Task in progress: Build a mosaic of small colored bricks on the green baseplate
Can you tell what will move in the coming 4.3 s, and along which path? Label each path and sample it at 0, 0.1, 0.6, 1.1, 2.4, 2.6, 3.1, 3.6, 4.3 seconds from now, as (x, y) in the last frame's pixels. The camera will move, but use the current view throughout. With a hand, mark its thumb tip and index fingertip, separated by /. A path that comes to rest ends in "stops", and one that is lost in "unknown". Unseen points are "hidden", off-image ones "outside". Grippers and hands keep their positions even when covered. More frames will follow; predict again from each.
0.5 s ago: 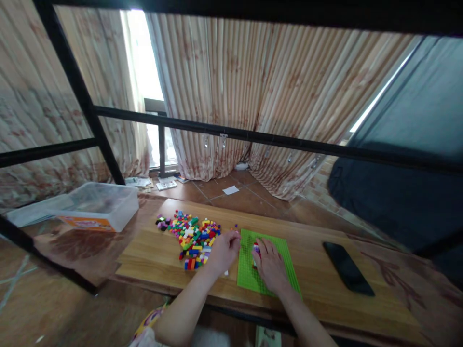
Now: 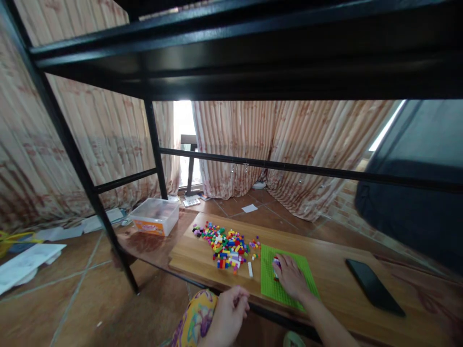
left hand: (247, 298)/(251, 300) (253, 325)/(256, 326) outside (259, 337)/(265, 342) (258, 273)/(262, 273) (258, 274)/(261, 273) (254, 275)/(259, 272) (254, 261)/(258, 255) (261, 247)/(261, 249)
right hand: (276, 264)/(277, 256) (276, 263)/(276, 256) (275, 263)/(276, 256) (275, 262)/(276, 254) (275, 261)/(279, 256) (272, 265)/(279, 256) (275, 262)/(279, 255) (277, 260)/(281, 255) (288, 255)/(286, 255)

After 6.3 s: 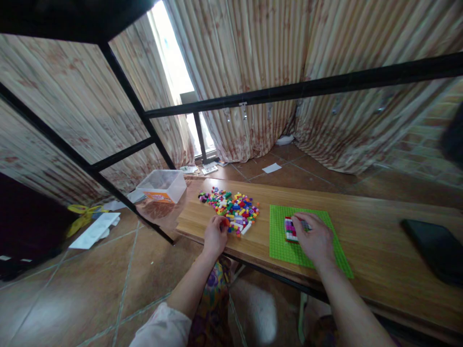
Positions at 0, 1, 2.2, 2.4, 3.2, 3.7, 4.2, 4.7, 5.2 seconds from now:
orange brick: (225, 224) (259, 233) (257, 240) (257, 241) (256, 240) (261, 233) (257, 232) (254, 228) (254, 228)
red brick: (222, 225) (255, 232) hidden hidden hidden hidden (247, 232) stops
left hand: (225, 226)/(228, 222) (251, 236)/(255, 227) (257, 235)/(260, 239) (257, 236)/(259, 238) (257, 234)/(262, 237) (253, 232)/(256, 234) (247, 235)/(250, 225) (244, 232)/(249, 224) (233, 208)/(238, 199)
right hand: (294, 218)/(293, 218) (259, 237)/(256, 234) (254, 242)/(251, 242) (253, 242)/(251, 242) (253, 242)/(250, 241) (258, 237)/(255, 232) stops

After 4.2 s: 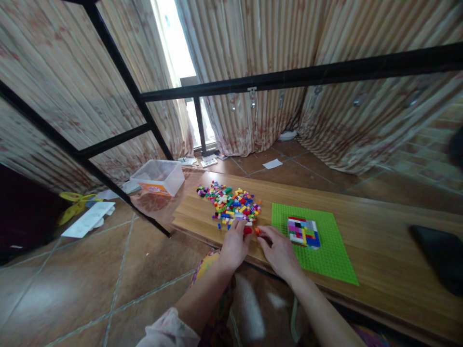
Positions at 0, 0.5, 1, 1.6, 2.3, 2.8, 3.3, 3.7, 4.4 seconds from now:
blue brick: hidden hidden hidden (251, 223) (255, 226) (256, 227) (256, 228) (250, 231) (231, 221)
left hand: (247, 233)/(250, 223) (244, 231)/(250, 222) (234, 205)/(238, 195) (250, 224)/(250, 213) (259, 229)/(259, 224) (261, 230)/(262, 225) (260, 228)/(261, 226) (261, 230)/(261, 234) (240, 218)/(239, 217)
right hand: (261, 237)/(255, 230) (260, 240)/(253, 227) (262, 237)/(256, 228) (267, 229)/(261, 221) (262, 233)/(260, 228) (264, 231)/(261, 231) (263, 231)/(262, 231) (262, 232)/(261, 235) (265, 234)/(259, 235)

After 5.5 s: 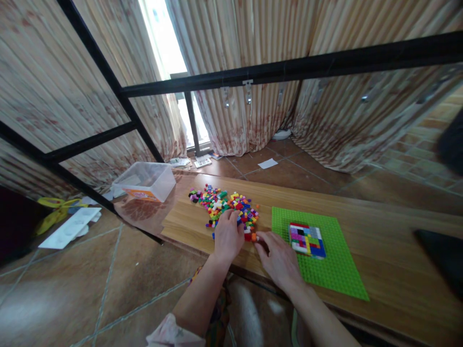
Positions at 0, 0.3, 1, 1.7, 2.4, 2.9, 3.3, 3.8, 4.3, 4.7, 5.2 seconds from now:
small red brick: hidden hidden hidden (254, 239) (254, 238) (256, 236) (257, 239) (253, 235) (238, 213) hidden hidden
left hand: (240, 224)/(242, 212) (241, 222)/(243, 218) (241, 217)/(245, 216) (254, 239)/(257, 238) (260, 242)/(258, 236) (260, 240)/(257, 233) (262, 243)/(256, 240) (252, 232)/(254, 229) (240, 220)/(242, 212) (242, 220)/(247, 218) (239, 217)/(245, 212)
right hand: (259, 243)/(255, 239) (259, 244)/(255, 241) (261, 242)/(255, 240) (261, 237)/(256, 234) (261, 239)/(259, 242) (269, 234)/(262, 241) (261, 238)/(260, 245) (272, 236)/(268, 236) (271, 241)/(269, 224) (268, 233)/(265, 223) (264, 220)/(263, 212)

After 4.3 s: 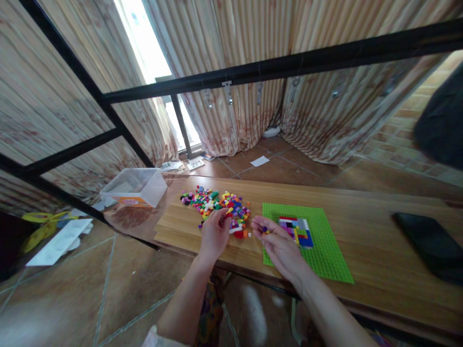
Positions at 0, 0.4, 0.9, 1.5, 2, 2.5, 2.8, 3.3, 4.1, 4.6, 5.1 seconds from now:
dark green brick: hidden hidden hidden (213, 196) (218, 208) (216, 201) (230, 201) (246, 210) (249, 212) (248, 212) (250, 215)
left hand: (231, 219)/(232, 211) (234, 219)/(239, 216) (230, 217)/(236, 211) (198, 213)/(201, 203) (221, 212)/(220, 201) (218, 204)/(217, 199) (228, 204)/(227, 200) (246, 214)/(244, 203) (248, 215)/(248, 206) (246, 213)/(247, 206) (249, 216)/(249, 209)
right hand: (261, 237)/(258, 221) (257, 230)/(255, 220) (253, 217)/(253, 209) (259, 212)/(250, 208) (257, 215)/(251, 212) (257, 215)/(250, 213) (249, 216)/(248, 211) (250, 219)/(249, 211) (255, 213)/(254, 216) (259, 212)/(257, 211) (253, 212)/(253, 218)

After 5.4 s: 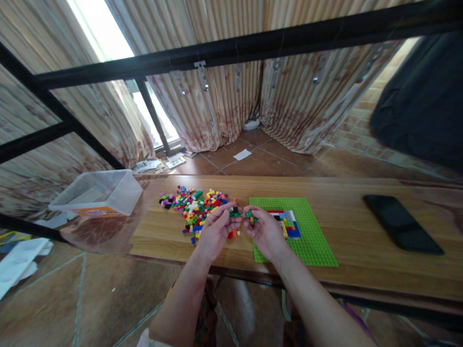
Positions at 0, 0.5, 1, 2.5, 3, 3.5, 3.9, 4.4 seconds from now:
dark green brick: (234, 213) (239, 213) (239, 218) (219, 211) hidden hidden hidden hidden
tiny black and white brick piece: (235, 209) (237, 210) (240, 215) (242, 215) (238, 217) (241, 219) (238, 223) (237, 222)
left hand: (231, 212)/(235, 204) (239, 218)/(240, 207) (241, 220)/(245, 213) (224, 215)/(224, 206) (237, 222)/(241, 212) (222, 220)/(230, 216) (236, 221)/(241, 215) (233, 219)/(236, 218)
right hand: (251, 211)/(248, 212) (246, 207)/(242, 216) (243, 212)/(242, 215) (242, 212)/(242, 219) (238, 216)/(238, 223) (240, 221)/(238, 217) (237, 222)/(234, 215) (236, 222)/(235, 215)

